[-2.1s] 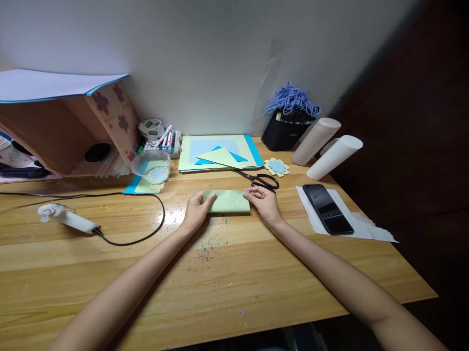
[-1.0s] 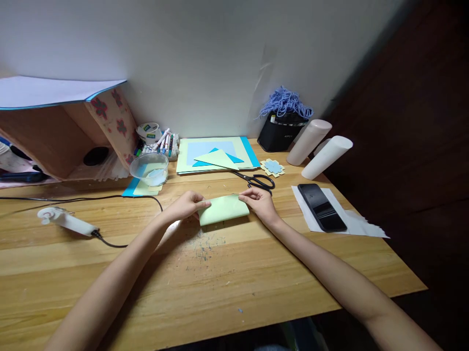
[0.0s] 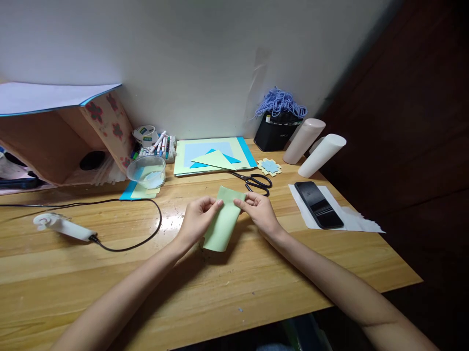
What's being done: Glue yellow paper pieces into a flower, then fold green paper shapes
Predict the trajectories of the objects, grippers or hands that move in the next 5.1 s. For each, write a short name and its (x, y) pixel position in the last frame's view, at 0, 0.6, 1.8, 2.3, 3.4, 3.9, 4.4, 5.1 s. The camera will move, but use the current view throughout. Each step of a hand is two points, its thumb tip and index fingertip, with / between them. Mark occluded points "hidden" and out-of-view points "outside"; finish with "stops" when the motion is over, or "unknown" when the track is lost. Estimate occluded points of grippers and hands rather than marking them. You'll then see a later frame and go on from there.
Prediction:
light green paper sheet: (224, 220) (219, 214) (208, 208) (211, 203) (211, 200) (212, 197) (213, 193) (214, 189)
left hand: (223, 203)/(221, 211) (218, 198)/(216, 205) (205, 194)/(203, 202) (213, 202)/(211, 209) (209, 199)/(207, 209) (210, 196)/(210, 203) stops
right hand: (236, 201)/(237, 203) (229, 194)/(228, 196) (223, 186)/(221, 196) (217, 193)/(220, 198) (215, 196)/(217, 199) stops

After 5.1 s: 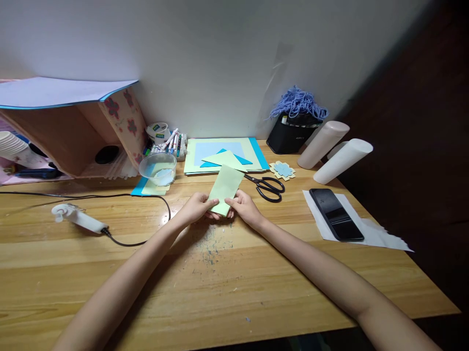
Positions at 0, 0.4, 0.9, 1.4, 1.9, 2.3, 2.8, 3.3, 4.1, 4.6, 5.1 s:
light green paper sheet: (225, 190) (225, 189) (225, 189) (226, 186) (227, 188) (224, 188) (227, 185) (221, 186) (222, 188) (210, 194) (217, 185)
left hand: (223, 200)/(221, 207) (221, 199)/(222, 207) (223, 199)/(223, 209) (220, 200)/(215, 203) (220, 203)/(214, 204) (217, 203)/(212, 203) (228, 205)/(226, 203) (223, 204)/(220, 202) (219, 206)/(217, 203) (202, 211)/(201, 209) (216, 197)/(216, 202)
right hand: (225, 198)/(227, 198) (225, 199)/(226, 196) (222, 207)/(224, 199) (223, 202)/(224, 198) (220, 212)/(218, 212) (223, 202)/(219, 204) (223, 200)/(226, 210) (242, 180)/(242, 190) (230, 198)/(232, 198) (234, 189)/(232, 186) (236, 187)/(237, 190)

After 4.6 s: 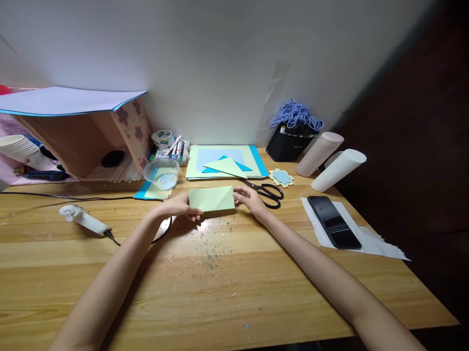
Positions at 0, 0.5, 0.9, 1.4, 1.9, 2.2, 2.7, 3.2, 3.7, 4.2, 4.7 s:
light green paper sheet: (212, 199) (218, 191) (217, 192) (225, 185) (219, 207) (214, 202) (211, 209) (205, 211) (202, 207) stops
black scissors: (262, 191) (262, 191) (262, 191) (262, 191) (262, 191) (262, 191) (262, 191) (261, 191) (257, 199) (249, 221) (248, 229)
left hand: (204, 214)/(203, 213) (217, 202)/(217, 206) (219, 208)/(218, 212) (186, 180)/(185, 184) (210, 207)/(206, 207) (204, 199)/(198, 204) (206, 202)/(205, 202) (209, 197)/(198, 205) (206, 194)/(197, 202) (204, 191)/(195, 200) (204, 190)/(194, 199)
right hand: (234, 194)/(233, 191) (237, 193)/(238, 196) (224, 208)/(224, 211) (231, 199)/(229, 204) (242, 190)/(233, 184) (231, 200)/(230, 193) (229, 204)/(228, 203) (270, 197)/(270, 192) (256, 212)/(260, 214) (255, 212)/(236, 224) (253, 221)/(238, 237)

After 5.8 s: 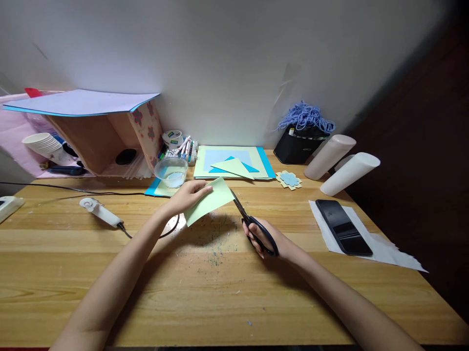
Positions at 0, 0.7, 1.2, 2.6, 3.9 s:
light green paper sheet: (209, 202) (211, 204) (213, 206) (213, 208) (233, 213)
black scissors: (251, 226) (251, 227) (250, 226) (249, 227) (266, 208)
left hand: (212, 189)/(205, 198) (216, 193)/(210, 201) (218, 194)/(212, 203) (221, 198)/(214, 207) (233, 207)/(231, 207)
right hand: (250, 224)/(247, 234) (251, 222)/(245, 234) (250, 220)/(245, 234) (245, 223)/(242, 235) (255, 205)/(255, 208)

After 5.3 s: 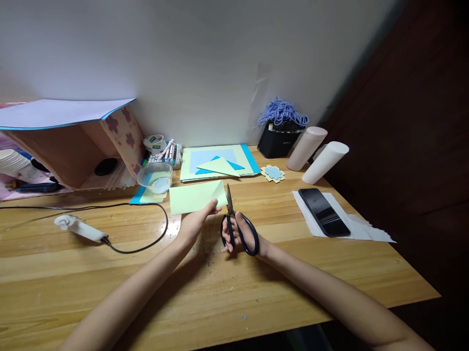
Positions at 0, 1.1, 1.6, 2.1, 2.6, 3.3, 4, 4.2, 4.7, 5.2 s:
light green paper sheet: (198, 197) (193, 195) (196, 196) (199, 196) (203, 198) (195, 194) (198, 195) (209, 200) (216, 205) (219, 205)
black scissors: (235, 224) (231, 225) (230, 225) (232, 223) (235, 221) (251, 201) (256, 196) stops
left hand: (216, 201)/(218, 209) (212, 197)/(215, 205) (214, 199)/(217, 207) (217, 201)/(218, 210) (220, 205)/(222, 212) (208, 199)/(209, 200) (210, 200)/(209, 203) (219, 208)/(217, 211) (215, 204)/(214, 202) (223, 208)/(225, 199)
right hand: (237, 210)/(224, 230) (228, 218)/(226, 232) (228, 217)/(225, 232) (227, 217)/(227, 230) (231, 213)/(227, 228) (241, 203)/(249, 209) (232, 214)/(226, 204) (239, 200)/(234, 197) (226, 209)/(226, 212) (220, 211)/(222, 211)

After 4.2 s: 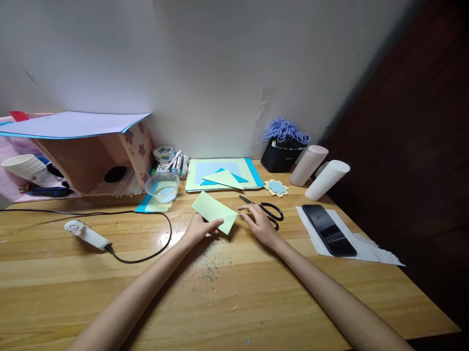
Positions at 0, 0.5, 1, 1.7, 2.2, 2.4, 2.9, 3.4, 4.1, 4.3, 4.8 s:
light green paper sheet: (215, 212) (222, 216) (224, 216) (217, 216) (220, 213) (221, 206) (224, 210) (221, 213) (225, 219) stops
left hand: (225, 220)/(222, 223) (221, 216)/(219, 214) (229, 221)/(230, 211) (213, 219)/(213, 211) (214, 218)/(216, 212) (213, 218)/(219, 211) (217, 216)/(221, 208) (220, 218)/(215, 210) (219, 218)/(219, 219) stops
right hand: (244, 213)/(239, 209) (231, 221)/(231, 224) (225, 223)/(227, 223) (239, 215)/(233, 202) (238, 219)/(238, 221) (238, 215)/(242, 217) (238, 212)/(241, 214) (236, 213)/(241, 205) (236, 212)/(238, 216) stops

